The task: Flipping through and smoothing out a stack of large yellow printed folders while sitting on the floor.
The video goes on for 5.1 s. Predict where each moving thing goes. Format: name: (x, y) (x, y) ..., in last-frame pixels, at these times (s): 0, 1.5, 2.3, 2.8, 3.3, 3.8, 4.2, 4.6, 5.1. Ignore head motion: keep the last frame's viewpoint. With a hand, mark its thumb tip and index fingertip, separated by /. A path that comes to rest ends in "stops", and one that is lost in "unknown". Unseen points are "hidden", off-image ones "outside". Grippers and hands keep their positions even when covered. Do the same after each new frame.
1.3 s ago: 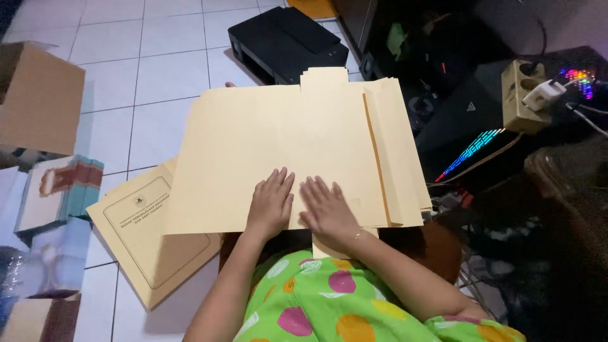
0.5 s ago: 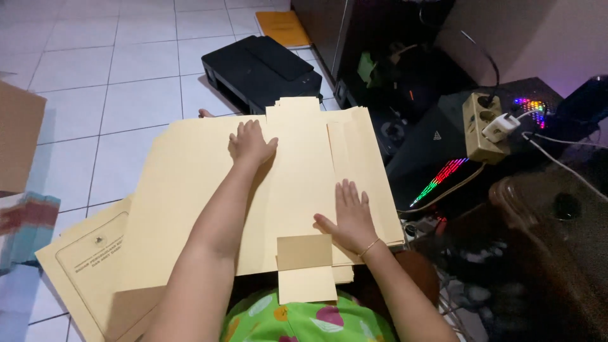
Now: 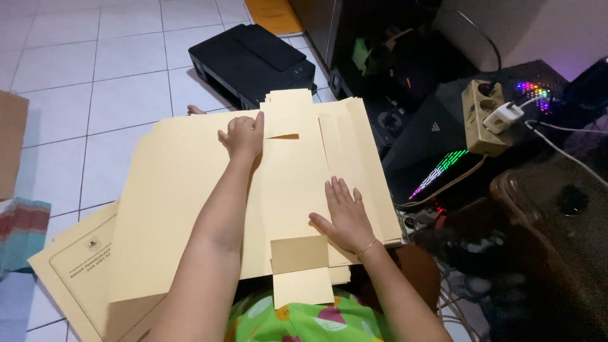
yellow printed folder: (258, 195) (236, 201) (217, 206) (275, 176) (288, 196) stops
left hand: (261, 113)/(259, 126) (198, 275)/(166, 259) (49, 293)/(8, 295) (293, 260)/(270, 196) (300, 249)/(280, 209) (297, 246)/(279, 207) (284, 227)/(263, 200) (279, 224)/(255, 199) (274, 223)/(256, 199)
right hand: (307, 214)/(326, 185) (305, 218)/(323, 190) (313, 219)/(323, 192) (341, 204)/(341, 176) (332, 213)/(336, 184) (265, 158)/(271, 134) (302, 181)/(315, 160) (299, 268)/(299, 236) (288, 137)/(300, 121)

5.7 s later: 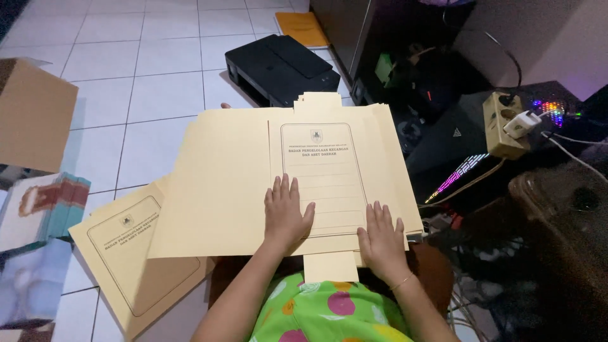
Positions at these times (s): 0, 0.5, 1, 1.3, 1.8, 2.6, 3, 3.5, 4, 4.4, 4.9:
left hand: (314, 204)/(295, 182) (313, 202)/(295, 181) (313, 203)/(294, 181) (314, 203)/(295, 181) (313, 202)/(295, 181) (339, 171)/(325, 146) (306, 135)/(281, 124) (330, 231)/(315, 205) (331, 157)/(323, 132) (319, 175)/(294, 156) (336, 230)/(340, 202)
right hand: (359, 228)/(368, 207) (309, 163)/(315, 144) (336, 162)/(344, 146) (349, 232)/(354, 209) (308, 147)/(307, 130) (346, 206)/(354, 187) (348, 206)/(355, 185) stops

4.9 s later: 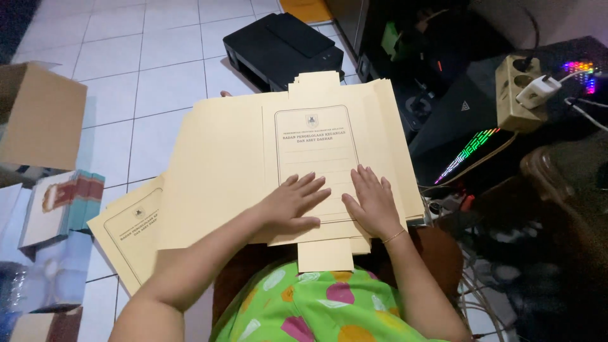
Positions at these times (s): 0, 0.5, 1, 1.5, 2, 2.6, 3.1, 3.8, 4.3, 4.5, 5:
yellow printed folder: (316, 164) (316, 167) (312, 170) (296, 173) (63, 257) (135, 247) stops
yellow printed folder: (226, 166) (226, 166) (226, 166) (226, 166) (226, 166) (226, 166) (280, 168) (287, 170) stops
left hand: (323, 220)/(330, 190) (306, 130)/(289, 114) (281, 233)/(268, 212) (256, 239)/(250, 226) outside (132, 317)/(120, 317) (154, 234)/(133, 221) (305, 198)/(280, 169) stops
right hand: (341, 194)/(352, 172) (341, 193)/(352, 173) (368, 201)/(374, 193) (362, 223)/(375, 203) (172, 264)/(156, 240) (195, 254)/(202, 246) (301, 224)/(292, 201) (334, 158)/(363, 139) (341, 156)/(359, 139) (360, 226)/(382, 200) (332, 131)/(355, 113)

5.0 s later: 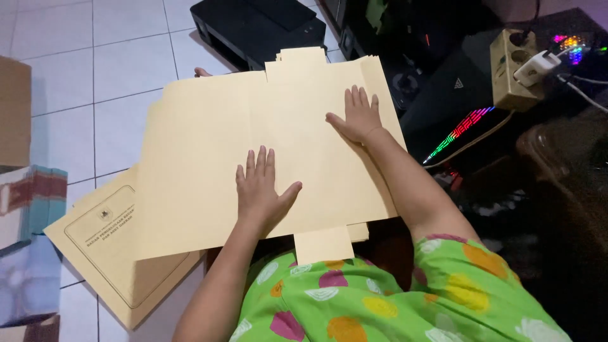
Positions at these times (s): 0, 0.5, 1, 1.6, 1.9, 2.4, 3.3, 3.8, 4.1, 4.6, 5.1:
yellow printed folder: (275, 155) (273, 159) (262, 158) (257, 157) (258, 156) (257, 162) (256, 160) (257, 162) (254, 161) (258, 156) (256, 154)
left hand: (302, 182)/(272, 154) (299, 184)/(271, 156) (299, 183)/(270, 155) (296, 186)/(269, 157) (297, 186)/(269, 158) (297, 187)/(269, 158) (297, 185)/(269, 157) (266, 100)/(250, 88) (274, 142)/(251, 126) (287, 173)/(268, 151) (288, 176)/(269, 151)
right hand: (325, 111)/(347, 92) (345, 110)/(369, 80) (310, 101)/(330, 84) (342, 217)/(358, 186) (324, 154)/(340, 129) (304, 68)/(310, 70) (281, 94)/(298, 79) (297, 104)/(309, 88) (302, 107)/(308, 90) (327, 142)/(339, 128) (335, 162)/(346, 140)

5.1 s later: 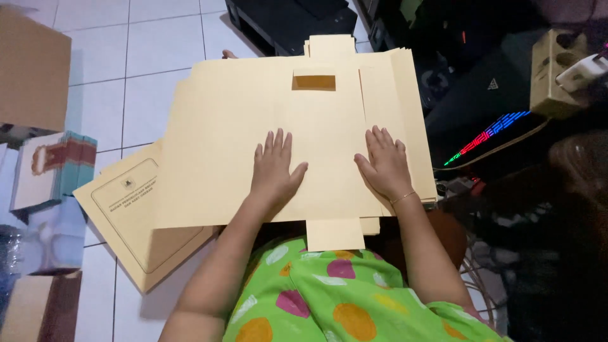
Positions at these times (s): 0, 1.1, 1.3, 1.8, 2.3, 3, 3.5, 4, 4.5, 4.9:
yellow printed folder: (275, 141) (279, 138) (278, 137) (276, 137) (274, 137) (272, 143) (319, 143) (313, 145) stops
left hand: (306, 163)/(289, 137) (368, 191)/(351, 164) (333, 177)/(309, 154) (331, 184)/(313, 159) (214, 183)/(173, 177) (224, 176)/(198, 153) (325, 158)/(300, 130) (321, 163)/(298, 136) (318, 164)/(297, 135) (300, 157)/(293, 137)
right hand: (354, 155)/(367, 133) (355, 152)/(368, 132) (355, 152)/(368, 132) (355, 151)/(367, 132) (354, 151)/(366, 133) (348, 161)/(358, 133) (364, 151)/(375, 126) (283, 107)/(295, 83) (333, 170)/(344, 145) (310, 168)/(310, 143)

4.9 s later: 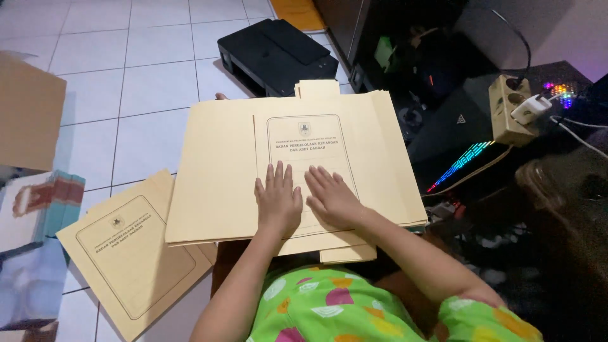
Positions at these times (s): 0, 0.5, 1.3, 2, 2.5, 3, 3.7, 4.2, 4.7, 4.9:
left hand: (298, 188)/(290, 169) (299, 189)/(287, 169) (297, 189)/(288, 171) (332, 161)/(321, 137) (295, 175)/(271, 157) (329, 223)/(331, 196) (289, 151)/(266, 139) (329, 230)/(328, 203) (300, 133)/(277, 119) (303, 175)/(275, 158)
right hand: (307, 198)/(305, 175) (320, 139)/(333, 125) (295, 155)/(291, 135) (335, 212)/(343, 185) (336, 212)/(344, 186) (337, 210)/(345, 185) (337, 213)/(345, 187) stops

